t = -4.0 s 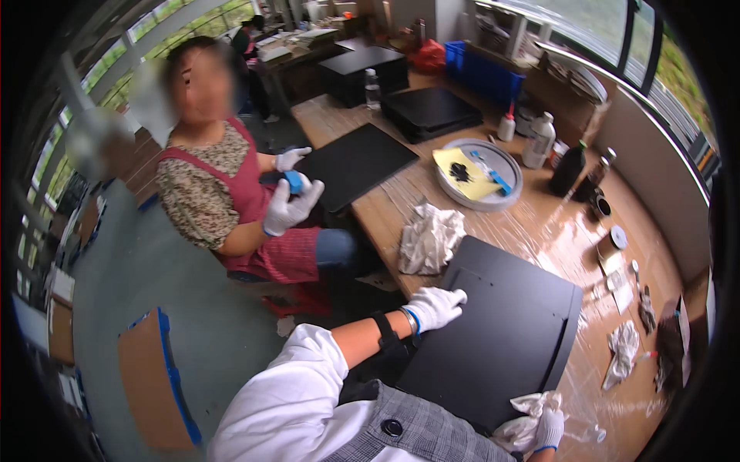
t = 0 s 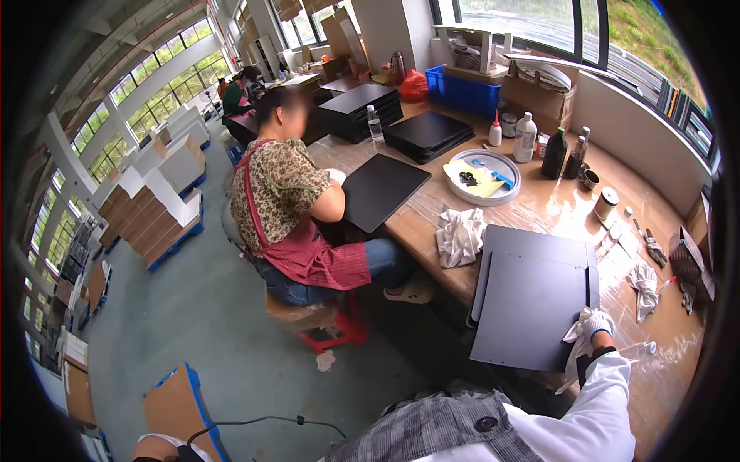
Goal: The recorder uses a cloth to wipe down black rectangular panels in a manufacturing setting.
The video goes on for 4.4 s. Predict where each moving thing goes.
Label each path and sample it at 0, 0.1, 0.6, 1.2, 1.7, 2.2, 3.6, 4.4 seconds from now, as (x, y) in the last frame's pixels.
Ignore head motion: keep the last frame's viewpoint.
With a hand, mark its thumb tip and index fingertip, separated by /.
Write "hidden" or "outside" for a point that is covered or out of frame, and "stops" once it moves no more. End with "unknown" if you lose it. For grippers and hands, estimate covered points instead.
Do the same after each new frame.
black rectangular panel: (535, 296) (535, 296) (535, 296) (535, 296) (535, 296) (535, 296) (531, 312) (507, 419)
white wiping cloth: (577, 344) (576, 344) (573, 343) (571, 347) (572, 347) (573, 350) (578, 369) outside
right hand: (583, 316)/(586, 316) (584, 316)/(586, 317) (579, 316)/(582, 315) (581, 318)/(586, 317) (582, 319)/(586, 320) (584, 323)/(586, 322) (590, 337)/(587, 339) (545, 456)/(545, 452)

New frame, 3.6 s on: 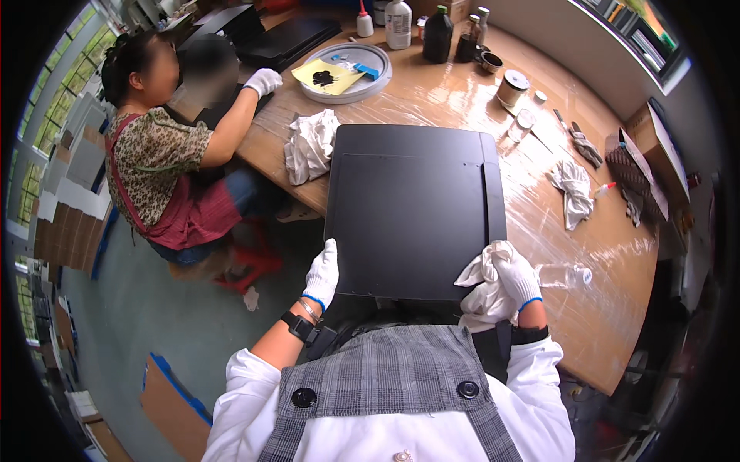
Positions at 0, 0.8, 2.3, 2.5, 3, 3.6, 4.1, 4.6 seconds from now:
black rectangular panel: (413, 222) (405, 352) (582, 334) (579, 331) (572, 337) (579, 325) stops
white wiping cloth: (487, 289) (457, 410) (620, 364) (597, 335) (582, 272) (604, 291) (549, 381) (560, 338)
left hand: (329, 241)/(337, 257) (310, 374)/(313, 375) (550, 315)/(552, 303) (543, 326)/(550, 310) (543, 331)/(550, 313) (544, 322)/(551, 308) (543, 320)/(551, 311) (538, 319)/(545, 310)
right hand: (497, 252)/(495, 250) (463, 392)/(467, 383) (643, 345)/(638, 336) (612, 318)/(622, 307) (564, 290)/(577, 267) (595, 299)/(606, 285) (543, 401)/(541, 398) (539, 357)/(541, 342)

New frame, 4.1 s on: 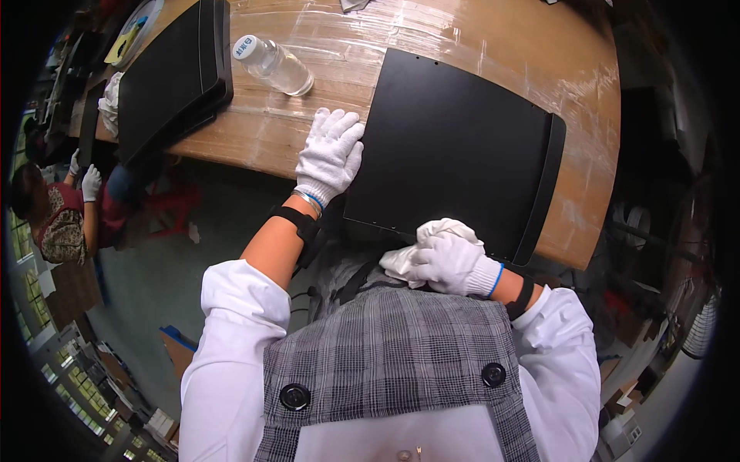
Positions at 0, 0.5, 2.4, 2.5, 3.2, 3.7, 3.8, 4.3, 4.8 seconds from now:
black rectangular panel: (453, 152) (459, 145) (464, 164) (464, 162) (460, 159) (459, 162) (460, 163) (456, 161) (456, 158)
white wiping cloth: (425, 246) (411, 171) (558, 135) (559, 125) (539, 148) (554, 144) (514, 234) (515, 213) (527, 170)
left hand: (358, 147)/(362, 129) (358, 148)/(362, 132) (406, 134)/(399, 96) (407, 135)/(401, 97) (402, 133)/(399, 96) stops
right hand: (420, 280)/(416, 275) (379, 207)/(367, 182) (528, 149)/(536, 135) (534, 131)/(539, 119) (516, 180)/(528, 156) (526, 148)/(537, 144) (492, 260)/(501, 247) (508, 232)/(518, 208) (495, 187)/(507, 172)

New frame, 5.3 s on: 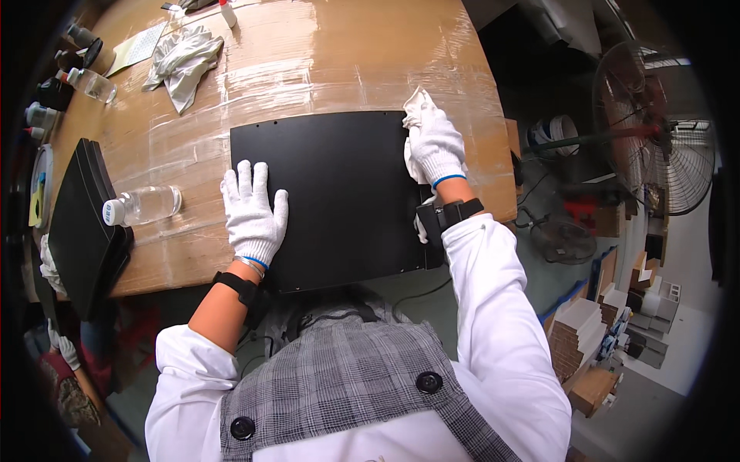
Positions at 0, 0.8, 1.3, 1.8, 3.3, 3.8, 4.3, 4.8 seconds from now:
white wiping cloth: (417, 125) (413, 146) (403, 121) (386, 141) (324, 253) (410, 261) (410, 267) (417, 276)
right hand: (409, 127)/(415, 128) (401, 162)/(405, 148) (391, 138)/(395, 142) (377, 106)/(383, 106) (330, 250)/(344, 236) (399, 262)/(407, 261) (414, 251)/(444, 240) (425, 261)/(443, 249)

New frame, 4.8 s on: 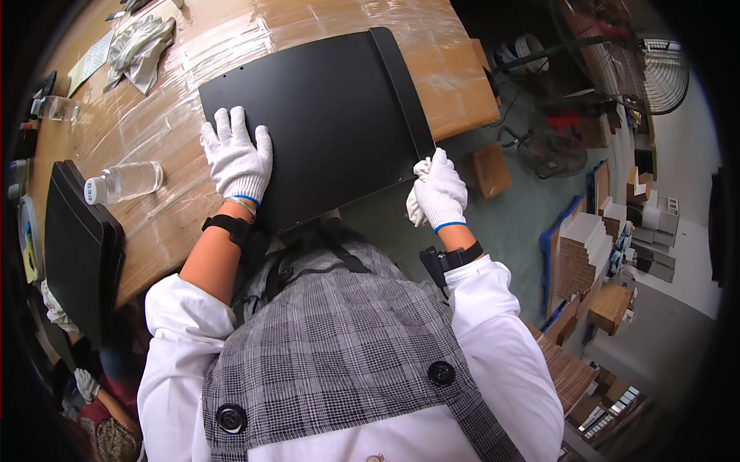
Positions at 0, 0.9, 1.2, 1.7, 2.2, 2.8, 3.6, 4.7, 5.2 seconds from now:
black rectangular panel: (321, 127) (324, 127) (324, 126) (323, 125) (317, 124) (311, 126) (295, 125) (311, 128) (298, 122)
white wiping cloth: (419, 194) (408, 201) (412, 211) (401, 203) (445, 189) (336, 36) (211, 133) (415, 106) (404, 58)
left hand: (258, 129)/(234, 108) (257, 128)/(233, 108) (257, 128)/(234, 108) (256, 128)/(232, 108) (256, 129)/(232, 108) (267, 132)/(241, 111) (246, 232)/(280, 223) (264, 200)/(280, 213) (281, 183)/(285, 167)
right hand: (423, 176)/(439, 162) (416, 177)/(431, 174) (419, 186)/(427, 187) (417, 174)/(425, 177) (467, 146)/(446, 142) (318, 61)/(329, 35) (231, 164)/(215, 135) (410, 74)/(396, 72) (392, 32)/(371, 43)

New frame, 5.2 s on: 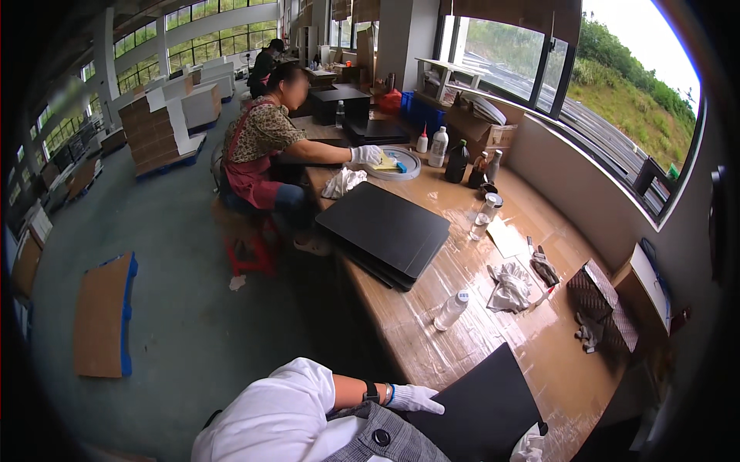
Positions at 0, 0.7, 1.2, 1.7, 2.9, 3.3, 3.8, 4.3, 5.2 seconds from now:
black rectangular panel: (480, 410) (509, 411) (500, 409) (513, 422) (516, 428) (514, 422) (534, 418) (486, 399) (496, 400)
white wiping cloth: (530, 446) outside (546, 423) (513, 343) outside outside (575, 461) (529, 394) (561, 386)
left hand: (444, 409)/(446, 409) (463, 369)/(467, 360) (473, 368)/(484, 361) (474, 355)/(484, 347) (504, 395)/(504, 373) (506, 392)/(504, 369) (478, 382)/(485, 373) (491, 382)/(511, 347) (518, 375)/(524, 347)
right hand: (543, 432)/(533, 427) outside/(581, 458) (546, 422)/(557, 414) (492, 349)/(502, 349) outside/(557, 454) (522, 455)/(537, 448) (568, 459)/(590, 453) (527, 409)/(542, 397) (566, 393)/(569, 379)

